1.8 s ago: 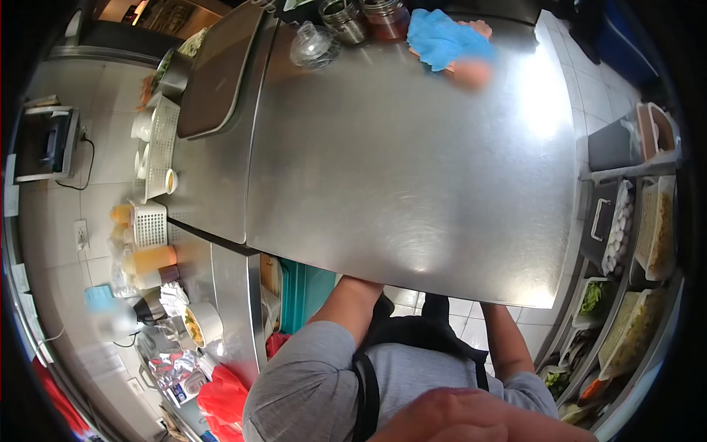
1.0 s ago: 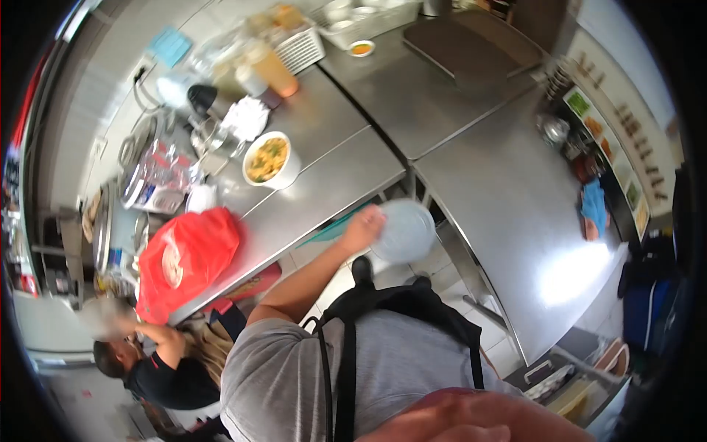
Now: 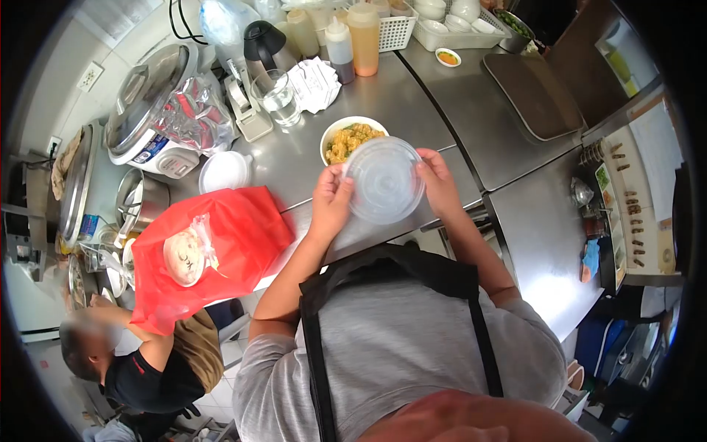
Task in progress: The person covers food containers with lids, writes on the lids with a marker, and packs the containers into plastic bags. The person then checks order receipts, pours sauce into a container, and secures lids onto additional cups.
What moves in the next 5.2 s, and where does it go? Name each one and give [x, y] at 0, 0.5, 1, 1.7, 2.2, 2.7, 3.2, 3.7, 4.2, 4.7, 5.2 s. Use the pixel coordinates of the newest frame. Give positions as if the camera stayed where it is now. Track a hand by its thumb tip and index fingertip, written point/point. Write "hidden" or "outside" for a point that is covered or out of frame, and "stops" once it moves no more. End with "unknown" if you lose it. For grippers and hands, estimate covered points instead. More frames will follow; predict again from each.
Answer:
clear round plastic lid: [383, 180] [369, 166] [383, 167] [435, 118] [399, 121] [357, 94] [373, 72] [349, 83] [305, 101] [302, 142] [354, 146]
clear round plastic lid: [383, 180] [369, 166] [383, 166] [437, 117] [401, 120] [359, 92] [375, 71] [350, 82] [367, 62] [373, 105] [371, 103]
left hand: [347, 177]/[348, 168] [331, 165]/[335, 158] [356, 163]/[361, 158] [447, 171]/[442, 155] [419, 148]/[407, 151] [405, 118]/[395, 126] [370, 106]/[369, 114] [349, 112]/[352, 122] [298, 126]/[303, 135] [315, 160]/[311, 161] [380, 180]/[377, 176]
right hand: [420, 162]/[413, 156] [425, 162]/[417, 169] [443, 164]/[429, 169] [450, 156]/[454, 155] [429, 150]/[435, 150] [410, 112]/[418, 110] [399, 93]/[403, 93] [364, 122]/[365, 108] [412, 65]/[411, 68] [408, 102]/[409, 99] [392, 117]/[389, 109]

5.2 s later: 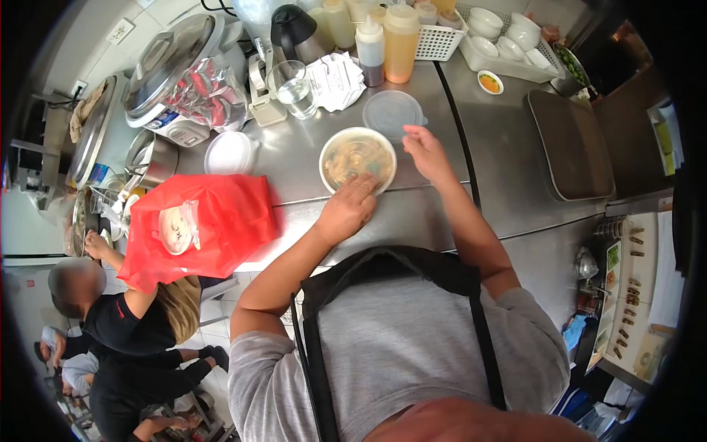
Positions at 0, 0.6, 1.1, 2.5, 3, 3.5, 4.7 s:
clear round plastic lid: [358, 160] [354, 157] [355, 169] [355, 151] [344, 155] stops
left hand: [370, 206]/[367, 202] [342, 172]/[315, 148] [333, 139]/[337, 138] [323, 144]/[322, 134] [320, 135]/[316, 131] [306, 149]/[301, 146] [249, 130]/[254, 121]
right hand: [404, 140]/[406, 129] [373, 140]/[376, 122] [359, 135]/[358, 133] [379, 186]/[389, 153] [573, 332]/[580, 337] [571, 336]/[572, 337] [252, 95]/[276, 93]

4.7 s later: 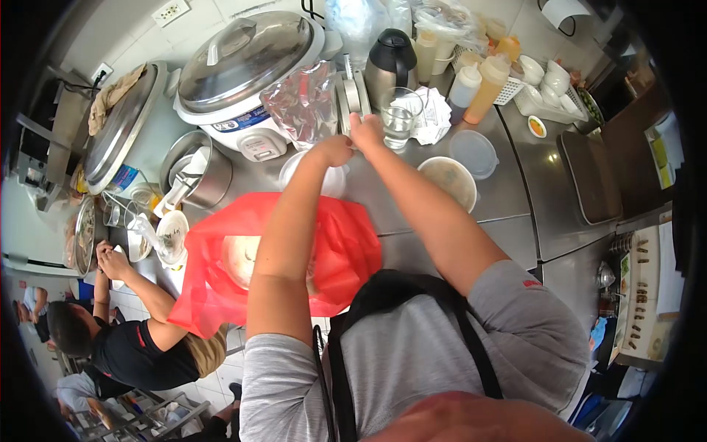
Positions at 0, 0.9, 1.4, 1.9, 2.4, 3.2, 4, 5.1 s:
white marker with black lettering: hidden hidden hidden hidden hidden hidden [361, 34] [506, 224]
left hand: [351, 152]/[349, 144] [355, 122]/[359, 138] [355, 144]/[347, 142] [406, 151]/[400, 159] [414, 186]/[401, 177] [378, 95]/[368, 108] [377, 51]/[365, 37] [500, 261]/[494, 257]
right hand: [352, 114]/[369, 117] [383, 226]/[387, 238] [404, 236]/[407, 244] [479, 230]/[475, 238] [475, 210]/[478, 208] [489, 209]/[484, 188] [487, 213]/[479, 192] [499, 232]/[492, 238]

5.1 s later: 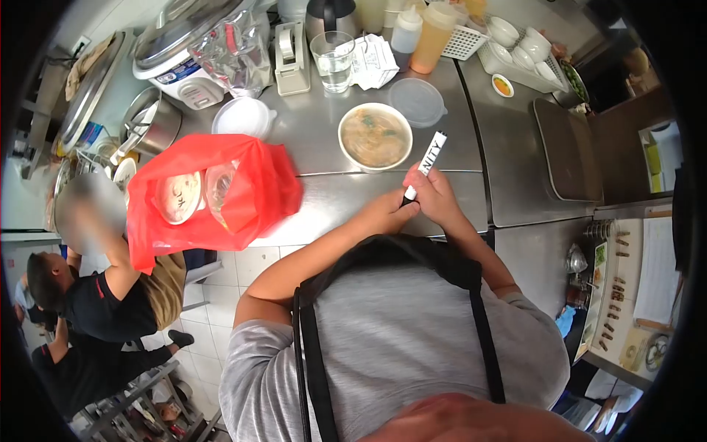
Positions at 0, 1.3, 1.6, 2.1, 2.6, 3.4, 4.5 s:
white marker with black lettering: [426, 165] [394, 127] [403, 120] [403, 120] [398, 121] [402, 123] [411, 120]
left hand: [418, 207]/[414, 203] [353, 144]/[346, 150] stops
right hand: [413, 171]/[407, 179] [369, 136]/[379, 136] [372, 131]/[380, 132] [374, 129]/[382, 131] [370, 130]/[379, 132] [380, 129]/[387, 132] [388, 127]/[397, 131]

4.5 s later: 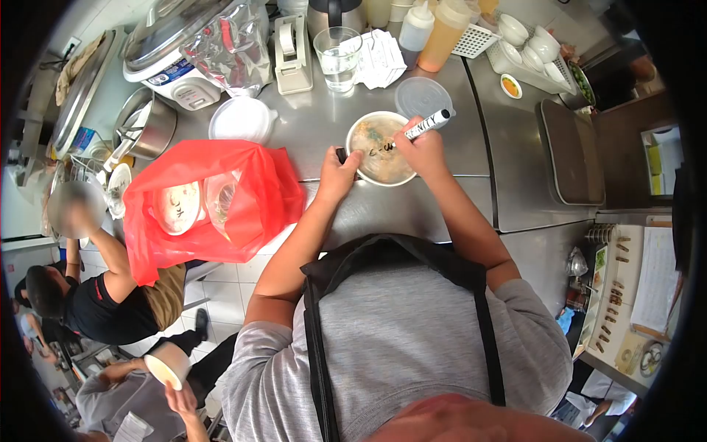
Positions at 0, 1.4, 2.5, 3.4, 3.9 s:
clear round plastic lid: [382, 148] [382, 148] [382, 148] [382, 148] [410, 140]
white paper bowl of fried rice: [382, 150] [382, 150] [382, 150] [382, 150] [408, 145]
white marker with black lettering: [422, 127] [383, 149] outside hidden hidden
tall white lidded container with sauce packet: [119, 188] [119, 188] [124, 190] [85, 177] [316, 112]
right hand: [398, 134]/[407, 138] [350, 165]/[354, 156] outside/[297, 3] [383, 104]/[391, 90] [436, 128]/[435, 125]

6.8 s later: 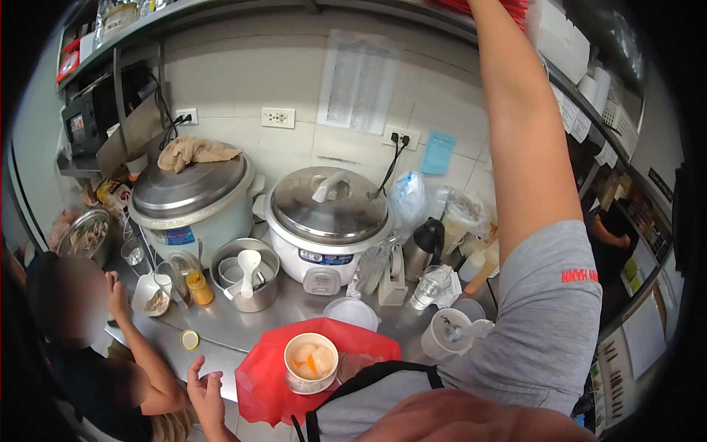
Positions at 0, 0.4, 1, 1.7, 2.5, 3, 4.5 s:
red carrier bag: hidden [485, 12] [422, 383] [552, 356] [538, 378] [464, 392] [426, 408]

